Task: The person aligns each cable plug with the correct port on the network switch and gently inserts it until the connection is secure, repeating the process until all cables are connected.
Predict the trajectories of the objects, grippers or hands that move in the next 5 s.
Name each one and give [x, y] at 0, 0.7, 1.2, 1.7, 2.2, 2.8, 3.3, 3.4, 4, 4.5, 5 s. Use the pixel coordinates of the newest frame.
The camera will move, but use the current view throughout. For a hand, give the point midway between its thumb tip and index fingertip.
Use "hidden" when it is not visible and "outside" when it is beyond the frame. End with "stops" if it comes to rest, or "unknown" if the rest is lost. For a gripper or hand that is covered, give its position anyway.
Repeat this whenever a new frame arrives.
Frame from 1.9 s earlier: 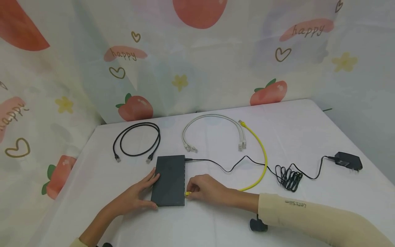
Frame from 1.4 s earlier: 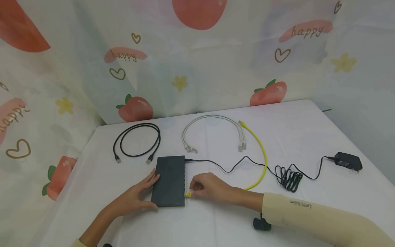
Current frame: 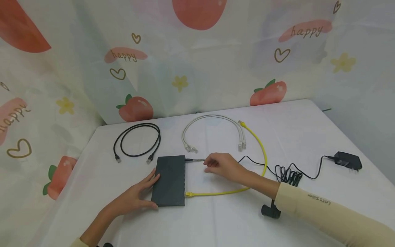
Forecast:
right hand: [212, 168] [223, 158] [236, 151] [246, 145] [249, 143] [246, 146] [244, 148] [243, 147] [247, 137] [248, 131] [251, 120]

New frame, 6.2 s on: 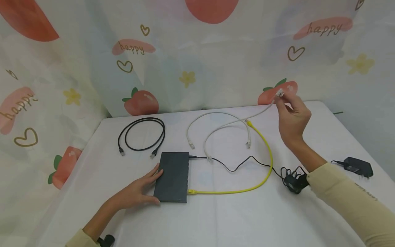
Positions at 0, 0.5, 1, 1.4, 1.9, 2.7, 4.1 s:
white ethernet cable: [232, 123] [242, 119] [243, 132] [236, 135] [215, 146] [233, 138] [245, 147]
right hand: [283, 95] [296, 79] [276, 97] [255, 120] [228, 150] [214, 176] [209, 182]

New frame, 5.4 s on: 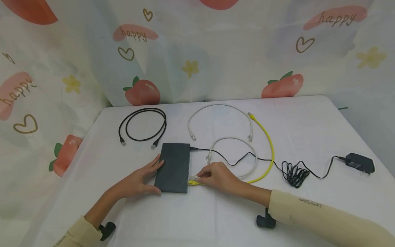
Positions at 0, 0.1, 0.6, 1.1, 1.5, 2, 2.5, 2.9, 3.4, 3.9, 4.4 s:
white ethernet cable: [253, 150] [253, 150] [253, 150] [255, 153] [255, 153] [255, 154] [256, 155] [257, 155] [257, 157] [259, 158] [259, 159]

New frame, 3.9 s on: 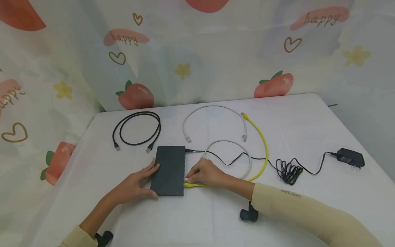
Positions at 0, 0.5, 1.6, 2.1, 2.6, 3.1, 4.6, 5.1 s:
right hand: [195, 181] [194, 181] [208, 168] [215, 158] [227, 146] [242, 134] [249, 136] [249, 138]

